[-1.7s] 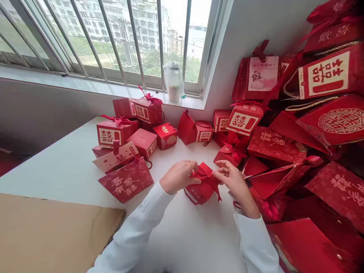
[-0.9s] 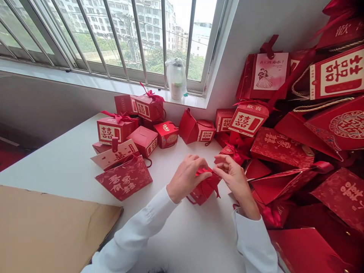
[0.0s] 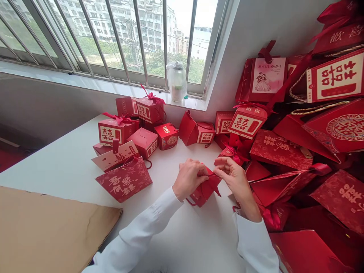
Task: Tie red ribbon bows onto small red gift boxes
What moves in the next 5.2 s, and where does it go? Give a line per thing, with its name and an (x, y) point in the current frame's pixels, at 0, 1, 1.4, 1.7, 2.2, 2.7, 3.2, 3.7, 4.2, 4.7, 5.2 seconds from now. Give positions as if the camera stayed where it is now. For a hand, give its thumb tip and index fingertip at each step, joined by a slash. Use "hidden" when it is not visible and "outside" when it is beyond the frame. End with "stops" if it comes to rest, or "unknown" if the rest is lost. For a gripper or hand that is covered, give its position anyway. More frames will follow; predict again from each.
left hand: (209, 177)/(207, 179) (211, 170)/(206, 168) (200, 169)/(198, 170) (198, 165)/(200, 161) (212, 180)/(211, 178) (212, 180)/(212, 179) (209, 167)/(213, 168) (216, 176)/(213, 178) (209, 167)/(209, 168) (219, 179)/(216, 180) (216, 173)/(211, 184)
right hand: (215, 168)/(215, 162) (224, 161)/(219, 163) (212, 176)/(211, 167) (215, 174)/(213, 172) (218, 173)/(215, 168) (215, 169)/(216, 161) (218, 174)/(216, 162) (219, 174)/(215, 163) (221, 173)/(219, 161) (220, 168)/(220, 158) (217, 172)/(214, 165)

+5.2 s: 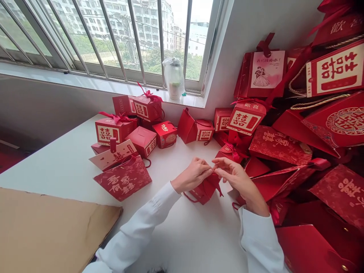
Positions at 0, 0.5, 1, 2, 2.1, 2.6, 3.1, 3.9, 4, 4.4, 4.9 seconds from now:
left hand: (214, 170)/(210, 181) (209, 174)/(211, 175) (207, 165)/(206, 173) (211, 161)/(204, 176) (211, 162)/(204, 176) (202, 167)/(203, 163) (200, 163)/(201, 162) (216, 176)/(212, 176) (212, 177)/(212, 177) (216, 181)/(211, 172) (211, 180)/(210, 180)
right hand: (216, 169)/(212, 162) (217, 172)/(213, 173) (214, 167)/(212, 170) (215, 163)/(214, 172) (212, 165)/(214, 175) (213, 168)/(214, 176) (213, 172)/(219, 182) (216, 173)/(221, 180) stops

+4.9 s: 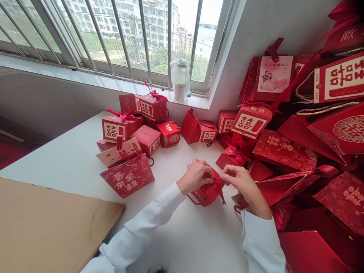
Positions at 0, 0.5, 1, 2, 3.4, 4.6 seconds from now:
small red gift box with ribbon bow: (206, 187) (204, 190) (204, 189) (206, 190) (199, 189) (197, 189)
left hand: (215, 181)/(213, 181) (216, 177)/(212, 173) (204, 172)/(200, 173) (196, 186)/(193, 187) (184, 178)/(184, 182) (192, 175)/(192, 172)
right hand: (219, 174)/(225, 181) (219, 175)/(225, 181) (217, 176)/(225, 181) (219, 175)/(228, 182) (217, 180)/(221, 189) (215, 176)/(218, 183)

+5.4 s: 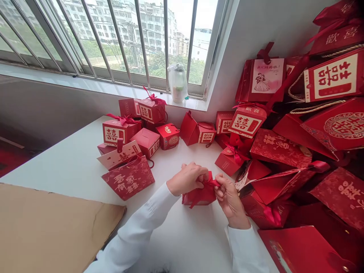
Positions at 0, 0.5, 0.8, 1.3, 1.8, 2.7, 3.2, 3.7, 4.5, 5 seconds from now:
left hand: (202, 184)/(205, 184) (199, 181)/(200, 184) (201, 171)/(199, 168) (207, 169)/(202, 172) (207, 167)/(201, 172) (208, 167)/(199, 171) (207, 185)/(207, 175) (205, 185)/(202, 181) (199, 168)/(202, 169) (201, 171)/(203, 166)
right hand: (216, 176)/(219, 182) (216, 174)/(220, 172) (218, 174)/(221, 173) (215, 175)/(219, 173) (219, 188)/(220, 189) (204, 208)/(210, 217) (204, 207)/(211, 217) (203, 210)/(210, 218) (210, 184)/(210, 172) (204, 187)/(205, 174)

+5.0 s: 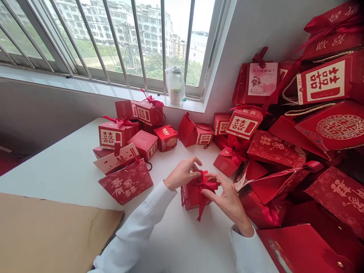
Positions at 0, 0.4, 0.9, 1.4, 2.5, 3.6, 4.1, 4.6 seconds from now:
left hand: (201, 173)/(202, 168) (201, 175)/(202, 168) (199, 173)/(202, 168) (210, 186)/(205, 184) (196, 173)/(192, 176) (194, 181)/(195, 186) (189, 188)/(181, 192) (188, 192)/(179, 194)
right hand: (204, 189)/(204, 176) (205, 183)/(203, 183) (206, 185)/(203, 189) (207, 184)/(204, 186) (209, 184)/(207, 187) (209, 183)/(207, 186) (209, 182)/(210, 181) (211, 178)/(211, 179)

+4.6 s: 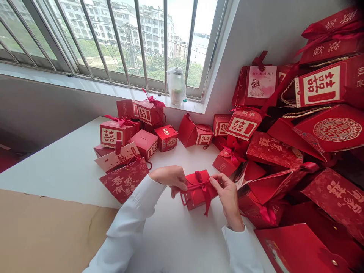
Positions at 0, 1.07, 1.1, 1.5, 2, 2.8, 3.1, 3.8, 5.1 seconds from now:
left hand: (187, 191)/(179, 193) (204, 182)/(201, 171) (203, 182)/(201, 170) (202, 172)/(200, 172) (202, 171)/(202, 164) (205, 171)/(202, 167) (205, 169)/(201, 167) (202, 173)/(201, 167) (210, 182)/(207, 171)
right hand: (210, 177)/(211, 179) (211, 177)/(212, 175) (212, 177)/(212, 174) (209, 190)/(212, 193) (207, 192)/(209, 199) (209, 194)/(211, 201) (208, 193)/(212, 201) (208, 182)/(209, 186) (209, 182)/(211, 188)

